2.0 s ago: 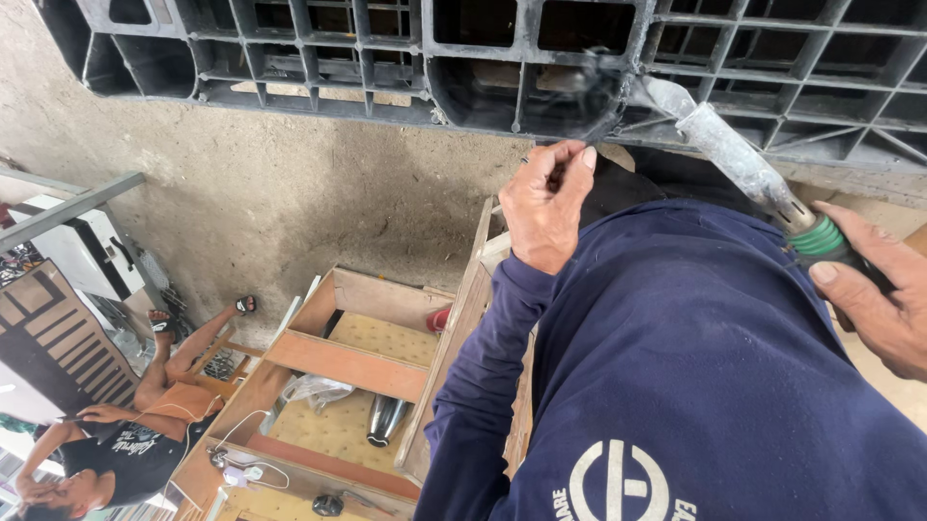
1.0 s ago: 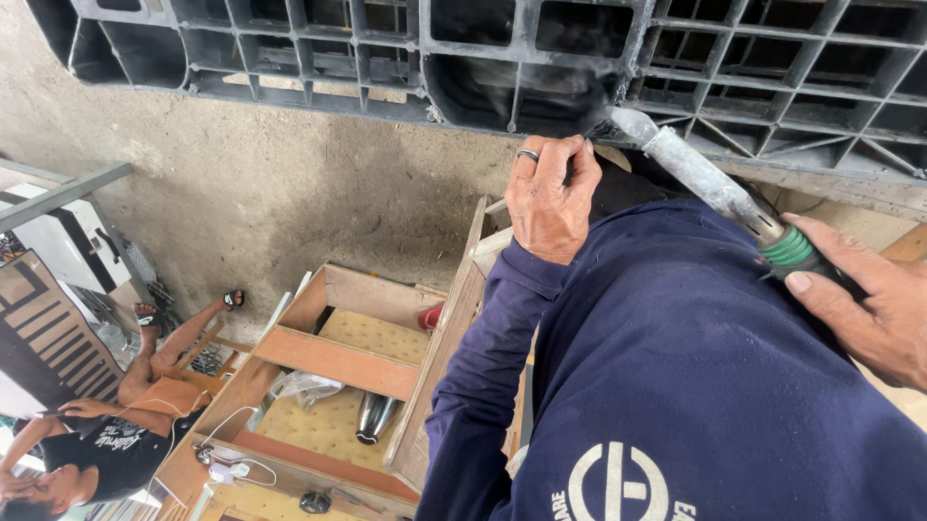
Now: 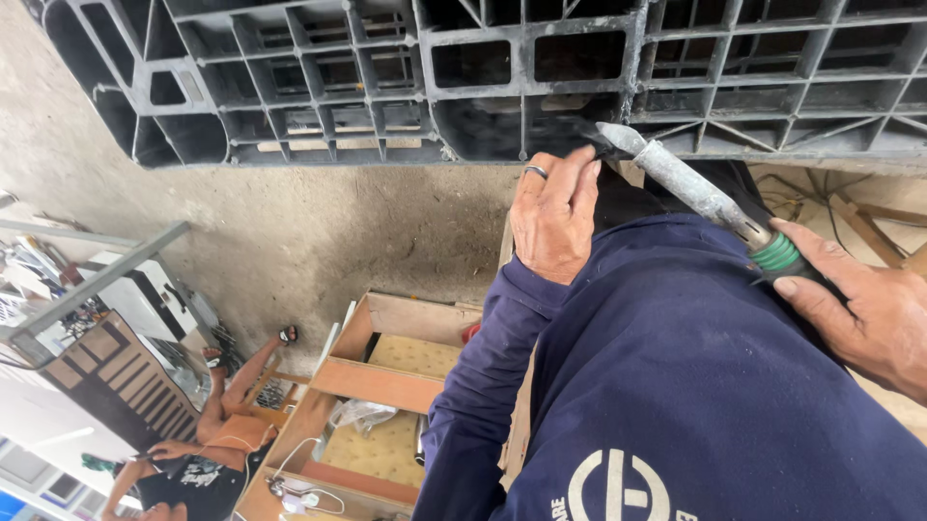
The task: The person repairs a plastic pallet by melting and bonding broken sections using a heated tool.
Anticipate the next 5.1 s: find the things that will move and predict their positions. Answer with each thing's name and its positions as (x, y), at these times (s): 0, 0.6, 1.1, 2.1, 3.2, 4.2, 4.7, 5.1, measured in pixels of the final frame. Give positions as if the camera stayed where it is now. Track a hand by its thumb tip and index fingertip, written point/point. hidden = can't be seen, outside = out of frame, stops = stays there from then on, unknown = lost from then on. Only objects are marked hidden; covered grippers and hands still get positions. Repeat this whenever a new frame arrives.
soldering iron with green and black handle: (727, 214) (721, 220) (725, 228) (739, 228) (752, 176) (779, 146) (784, 146) (780, 170)
left hand: (595, 166)/(591, 148) (595, 169)/(591, 153) (593, 170)/(589, 153) (597, 174)/(584, 151) (597, 165)/(585, 151) (596, 160)/(592, 145) (591, 159)/(587, 145) (547, 126)/(529, 101)
right hand: (780, 279)/(780, 219) (768, 295)/(776, 227) (772, 303)/(774, 243) (794, 310)/(796, 245) (818, 240)/(813, 175) (873, 196)/(864, 141) (879, 201)/(870, 140) (871, 247)/(859, 183)

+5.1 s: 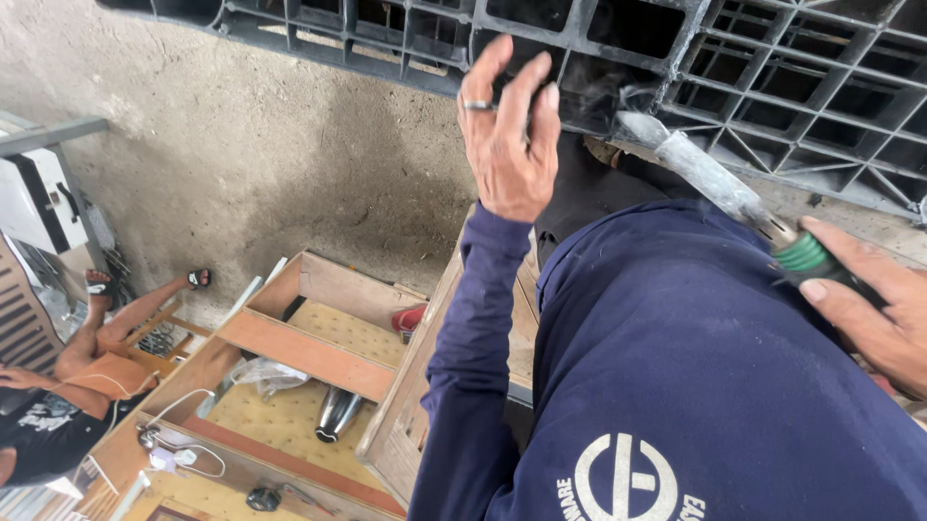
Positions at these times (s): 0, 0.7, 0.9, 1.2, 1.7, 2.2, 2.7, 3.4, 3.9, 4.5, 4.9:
soldering iron with green and black handle: (747, 208) (735, 218) (739, 214) (735, 210) (733, 210) (730, 207) (710, 238) (775, 230) (790, 210) (610, 195) (560, 211)
left hand: (557, 96)/(547, 63) (577, 12)/outside (571, 74)/(554, 53) (613, 142)/(606, 141) (604, 146)/(607, 143) (615, 161)/(612, 160) (693, 185)/(691, 195) (758, 200)/(755, 202) (738, 232)/(750, 243) (632, 271)/(612, 236) (548, 288)/(520, 257)
right hand: (813, 292)/(812, 234) (774, 297)/(794, 229) (775, 292)/(798, 222) (773, 287)/(792, 218) (774, 283)/(791, 219) (769, 281)/(789, 217) (736, 315)/(764, 251) (794, 320)/(804, 261) (793, 298)/(827, 234) (705, 274)/(705, 203) (776, 82)/(791, 48)

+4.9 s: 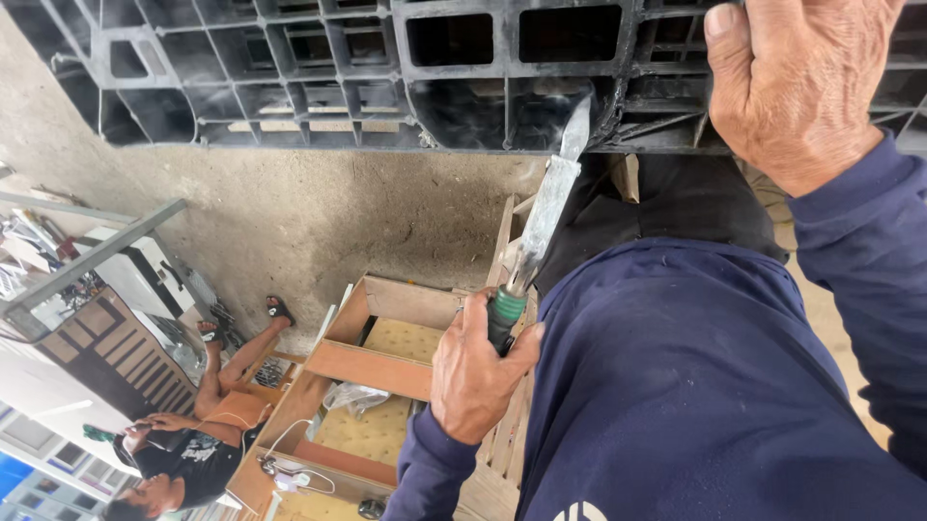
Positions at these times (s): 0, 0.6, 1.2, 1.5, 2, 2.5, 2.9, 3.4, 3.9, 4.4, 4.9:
soldering iron with green and black handle: (535, 242) (534, 237) (548, 233) (550, 234) (553, 235) (552, 232) (518, 229) (512, 234) (511, 235) (516, 243) (525, 247)
left hand: (534, 323)/(505, 295) (512, 308)/(475, 268) (532, 303)/(485, 266) (536, 303)/(491, 270) (538, 304)/(500, 276) (535, 301)/(504, 282) (508, 300)/(483, 296) (483, 286)/(473, 307) (484, 287)/(471, 303) (493, 297)/(474, 304) (511, 303)/(489, 301)
right hand: (740, 57)/(746, 19) (758, 48)/(762, 37) (762, 26)/(765, 42) (761, 30)/(767, 47) (764, 32)/(765, 45) (767, 35)/(767, 52) (768, 37)/(772, 58) (771, 45)/(777, 72) (773, 45)/(774, 67) (775, 43)/(777, 64) unknown

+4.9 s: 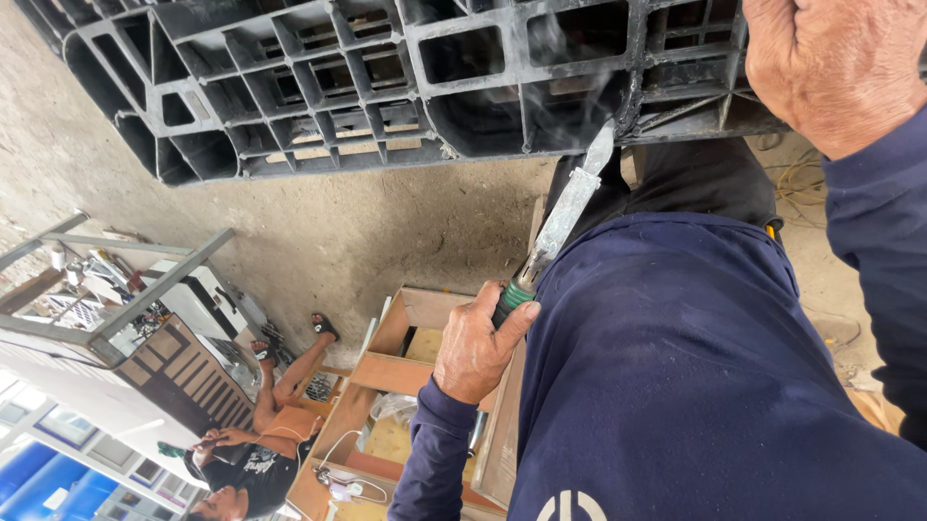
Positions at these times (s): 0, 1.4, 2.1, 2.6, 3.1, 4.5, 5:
soldering iron with green and black handle: (545, 247) (599, 254) (609, 242) (617, 237) (605, 231) (583, 241) (584, 242)
left hand: (536, 305)/(514, 304) (620, 318)/(593, 312) (628, 307)/(591, 309) (635, 301)/(602, 309) (619, 294)/(582, 298) (588, 305)/(575, 312) (593, 305)/(575, 305)

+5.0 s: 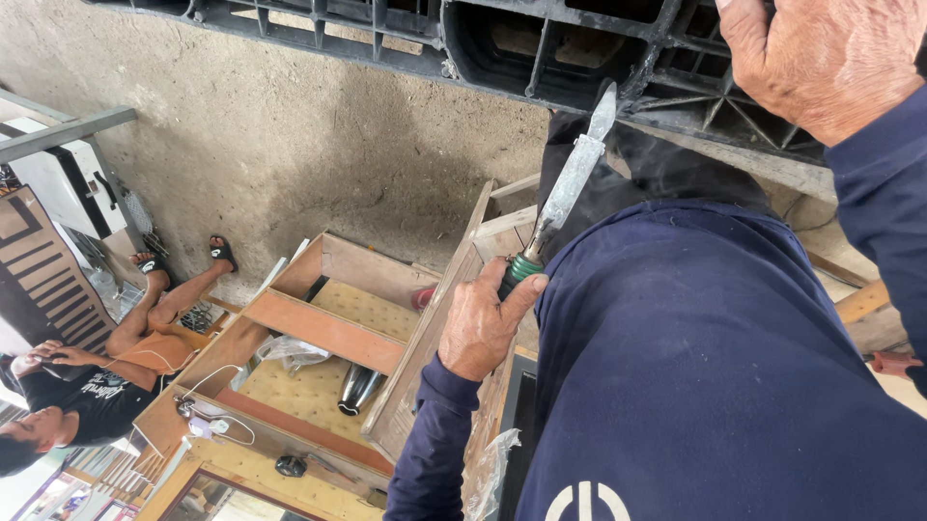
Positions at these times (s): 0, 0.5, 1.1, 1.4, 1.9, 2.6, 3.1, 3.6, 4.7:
soldering iron with green and black handle: (552, 217) (554, 217) (559, 218) (562, 231) (576, 221) (570, 223) (567, 220) (558, 218) (579, 212)
left hand: (544, 278)/(522, 281) (547, 278)/(522, 285) (555, 281)/(527, 286) (557, 291)/(527, 294) (573, 284)/(540, 282) (569, 282)/(539, 285) (567, 280)/(536, 286) (557, 279)/(528, 283) (578, 278)/(552, 287)
right hand: (747, 15)/(771, 29) (747, 9)/(770, 24) (743, 1)/(774, 15) (746, 9)/(772, 29) (752, 5)/(769, 14) (752, 8)/(766, 4) outside/(773, 5) (762, 10)/(778, 16) (753, 17)/(773, 11)

